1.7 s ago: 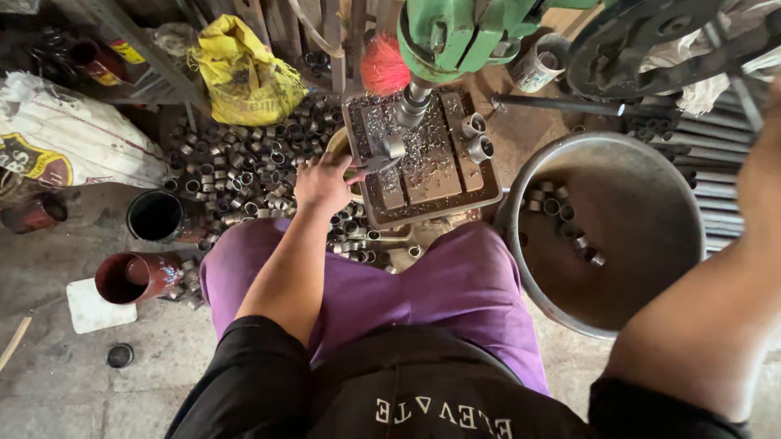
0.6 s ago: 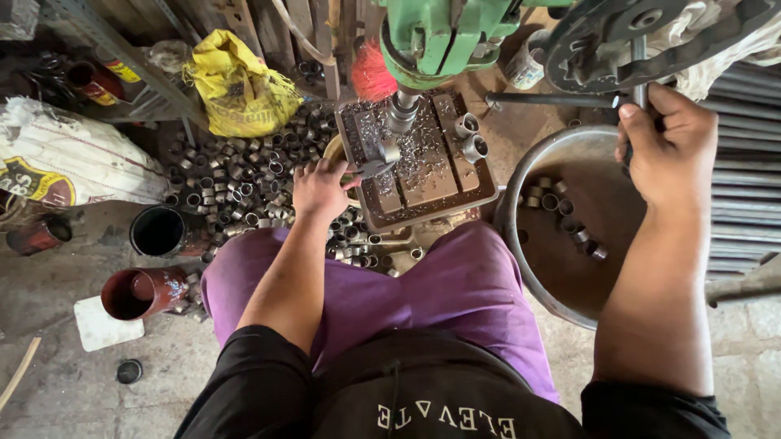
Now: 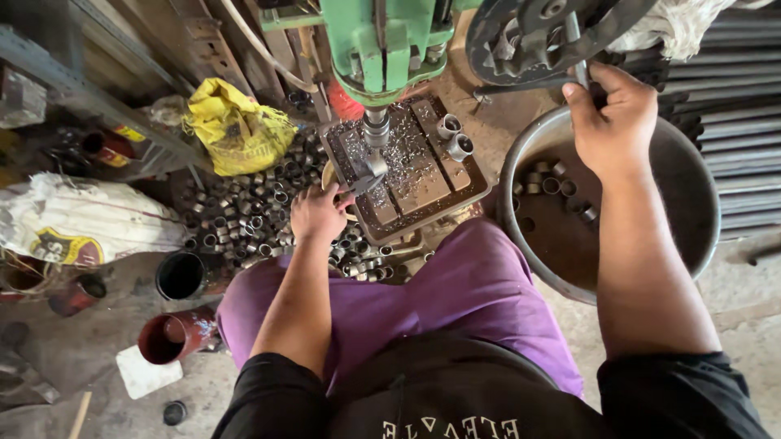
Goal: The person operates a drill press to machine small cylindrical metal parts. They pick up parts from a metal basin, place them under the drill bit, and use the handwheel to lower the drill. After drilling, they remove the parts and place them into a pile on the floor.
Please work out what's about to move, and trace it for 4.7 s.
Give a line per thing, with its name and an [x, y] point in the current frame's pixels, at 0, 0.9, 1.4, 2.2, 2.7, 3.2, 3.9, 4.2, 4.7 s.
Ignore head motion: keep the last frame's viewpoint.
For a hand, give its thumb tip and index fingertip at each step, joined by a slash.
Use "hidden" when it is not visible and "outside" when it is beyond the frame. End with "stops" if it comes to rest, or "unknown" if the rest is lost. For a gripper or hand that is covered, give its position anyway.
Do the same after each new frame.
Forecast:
drill press handwheel with lever: [555, 10] [559, 9] [582, 5] [588, 12] [614, 15] [608, 21] [575, 19] [561, 15] [544, 9]
right hand: [574, 88]/[575, 77] [565, 86]/[570, 75] [566, 87]/[568, 92] [560, 92]/[561, 95] [590, 49]/[566, 52] outside [591, 90]/[597, 94] [585, 81]/[590, 91] [558, 90]/[585, 65]

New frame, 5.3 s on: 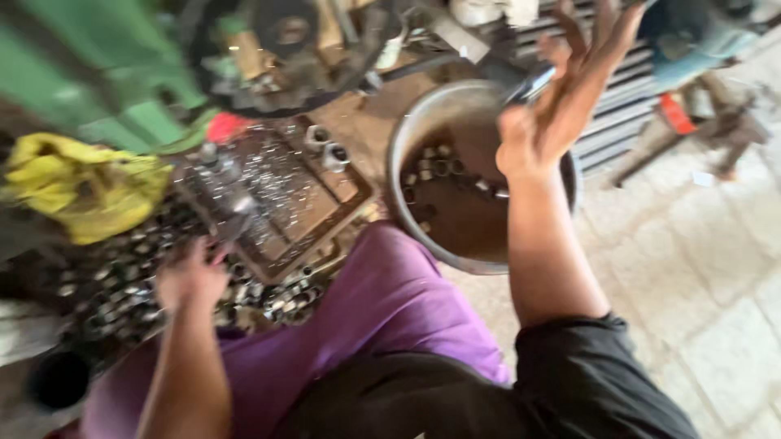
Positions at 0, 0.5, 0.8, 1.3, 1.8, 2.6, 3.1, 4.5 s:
red-handled pliers: [227, 232] [170, 267] [157, 273] [173, 270] [272, 256] [270, 258] [241, 233] [234, 223]
drill press handwheel with lever: [290, 30] [307, 39] [307, 39] [307, 39] [307, 39] [307, 39] [307, 39] [357, 21]
small cylindrical metal ring: [239, 204] [182, 236] hidden hidden hidden hidden hidden hidden
small cylindrical metal ring: hidden hidden hidden [467, 174] [368, 200] [290, 228] [253, 207] [247, 201]
left hand: [216, 261]/[203, 240] [161, 314]/[156, 296] [156, 303]/[137, 293] [191, 290]/[190, 283] [262, 272]/[261, 272] [256, 271]/[240, 265] [237, 245]/[219, 238] [231, 237]/[211, 225]
right hand: [537, 103]/[625, 40] [505, 181]/[511, 181] [482, 190]/[489, 188] [474, 167]/[474, 161] [380, 204]/[372, 194] [334, 207]/[334, 193] [420, 144]/[428, 115] [397, 100]/[405, 105]

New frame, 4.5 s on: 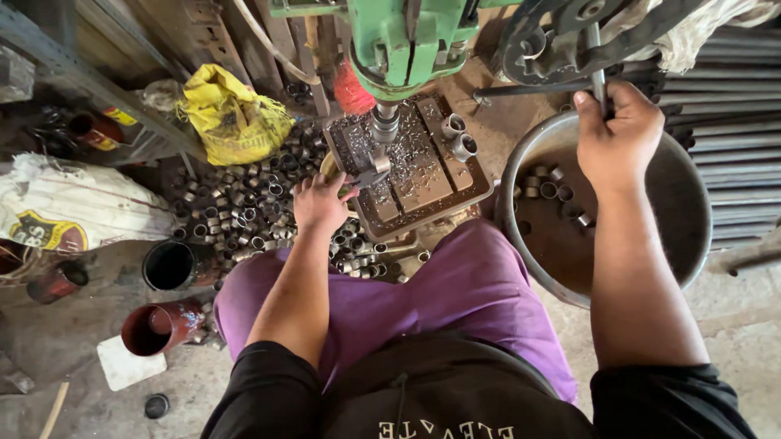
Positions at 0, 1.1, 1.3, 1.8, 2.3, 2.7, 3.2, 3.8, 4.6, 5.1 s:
drill press handwheel with lever: [592, 12] [591, 13] [598, 11] [610, 8] [616, 14] [625, 4] [636, 20] [593, 23] [555, 7] [568, 1]
left hand: [357, 190]/[343, 175] [354, 191]/[341, 176] [355, 192]/[344, 180] [355, 193]/[342, 184] [348, 195]/[337, 187] [349, 199]/[335, 188] [347, 202]/[337, 191] [350, 197]/[337, 186] [348, 191]/[332, 178] [347, 189]/[332, 175]
right hand: [583, 100]/[589, 107] [567, 88]/[570, 91] [564, 87]/[570, 88] [575, 82]/[567, 101] [594, 81]/[548, 105] [561, 72]/[543, 69] [599, 8]/outside [592, 107]/[604, 92] [585, 90]/[586, 84] [673, 133]/outside

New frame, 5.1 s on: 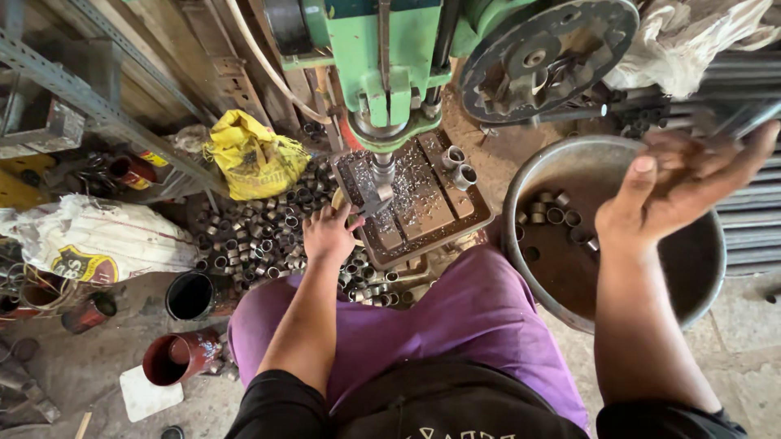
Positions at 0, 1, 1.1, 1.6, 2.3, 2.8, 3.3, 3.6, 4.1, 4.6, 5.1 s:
red-handled pliers: [367, 209] [342, 227] [333, 229] [290, 241] [384, 238] [433, 252] [425, 244] [393, 225] [381, 217] stops
drill press handwheel with lever: [535, 59] [555, 67] [555, 67] [555, 67] [555, 67] [555, 67] [555, 67] [555, 67] [583, 62] [573, 59] [568, 55]
small cylindrical metal ring: [384, 191] [356, 204] hidden hidden hidden hidden hidden hidden hidden hidden hidden
small cylindrical metal ring: hidden [539, 267] [537, 265] [525, 250] [505, 225] [471, 230] [450, 224] [410, 206] [395, 198] stops
left hand: [362, 219]/[349, 206] [328, 248]/[330, 241] [313, 253]/[309, 245] [292, 250]/[268, 244] [361, 269]/[366, 253] [403, 273]/[412, 259] [398, 256]/[398, 241] [381, 237]/[367, 232] [372, 228]/[358, 222] [368, 224]/[357, 219] [363, 229]/[352, 221]
right hand: [648, 158]/[740, 120] [576, 234]/[578, 233] [541, 248]/[547, 249] [523, 271]/[530, 266] [519, 216]/[510, 212] [478, 215]/[474, 220] [469, 212]/[465, 208] [507, 208]/[513, 185] [731, 93]/[729, 78] [584, 139]/[586, 127] [573, 128]/[578, 134]

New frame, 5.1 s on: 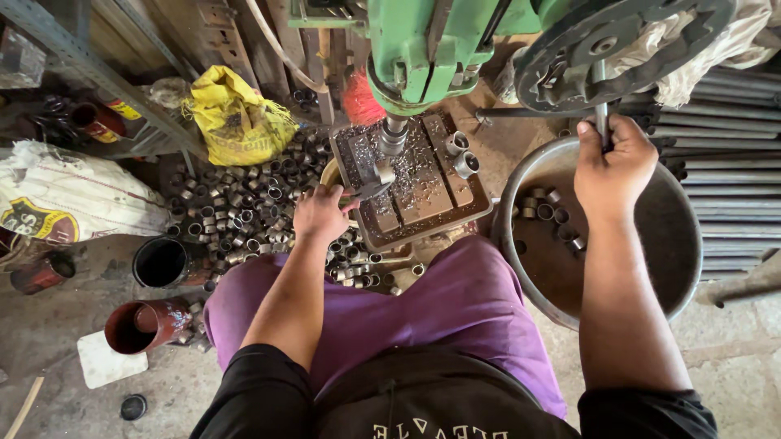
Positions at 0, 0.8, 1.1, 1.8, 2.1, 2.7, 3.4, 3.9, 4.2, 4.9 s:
red-handled pliers: [366, 191] [369, 194] [369, 195] [367, 196] [368, 196] [366, 196] [364, 195] [369, 197] [368, 194] [298, 196]
drill press handwheel with lever: [604, 45] [619, 46] [621, 53] [638, 52] [631, 52] [610, 53] [613, 54] [611, 50] [617, 47] [588, 62]
small cylindrical metal ring: [384, 173] [388, 174] [388, 176] [385, 176] [386, 176] [385, 177] [385, 177] [389, 177] [387, 174] [308, 173]
left hand: [350, 206]/[339, 197] [361, 203]/[345, 199] [360, 204]/[343, 195] [358, 205]/[341, 198] [357, 203]/[339, 197] [353, 206]/[335, 199] [356, 202]/[336, 194] [360, 206]/[341, 201] [358, 205]/[341, 199] [297, 229]/[298, 227]
right hand: [585, 125]/[589, 132] [583, 124]/[583, 120] [579, 124]/[582, 121] [618, 67]/[592, 62] outside [608, 131]/[603, 95] [612, 135]/[608, 141] [665, 167]/[751, 149] [689, 158]/outside [572, 218]/[602, 201]

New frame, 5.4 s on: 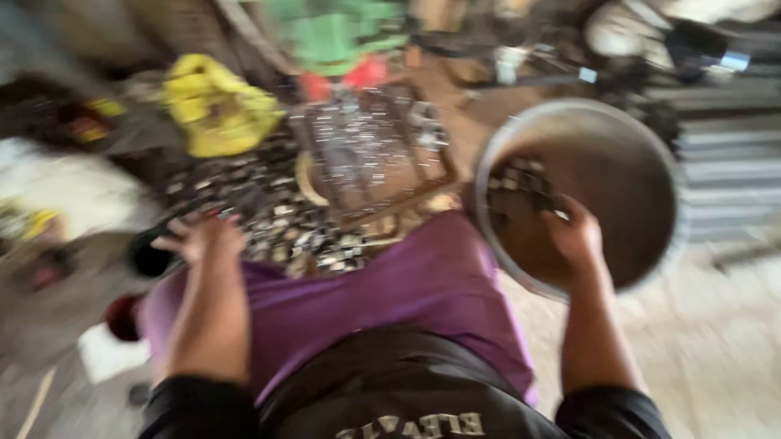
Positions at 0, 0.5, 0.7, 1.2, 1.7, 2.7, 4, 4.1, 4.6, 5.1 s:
red-handled pliers: [267, 202] [268, 217] [267, 222] [264, 237] [268, 234] [324, 223] [364, 229] [365, 228] [362, 228] [324, 189]
small cylindrical metal ring: hidden hidden hidden hidden hidden [454, 197] [408, 210] [407, 210] [415, 214] [343, 169]
left hand: [237, 225]/[209, 211] [259, 245]/[252, 222] [257, 252]/[256, 230] [256, 261]/[264, 238] [264, 257]/[269, 234] [298, 244]/[308, 240] [337, 246]/[335, 240] [332, 248]/[336, 241] [335, 239]/[328, 219] [315, 200]/[302, 194]
right hand: [544, 213]/[555, 197] [561, 229]/[579, 229] [564, 216]/[572, 214] [580, 215]/[588, 215] [577, 204]/[590, 204] [472, 195]/[462, 185] [417, 193]/[417, 198] [416, 193]/[416, 199] [424, 194]/[422, 202] [509, 187]/[520, 173]

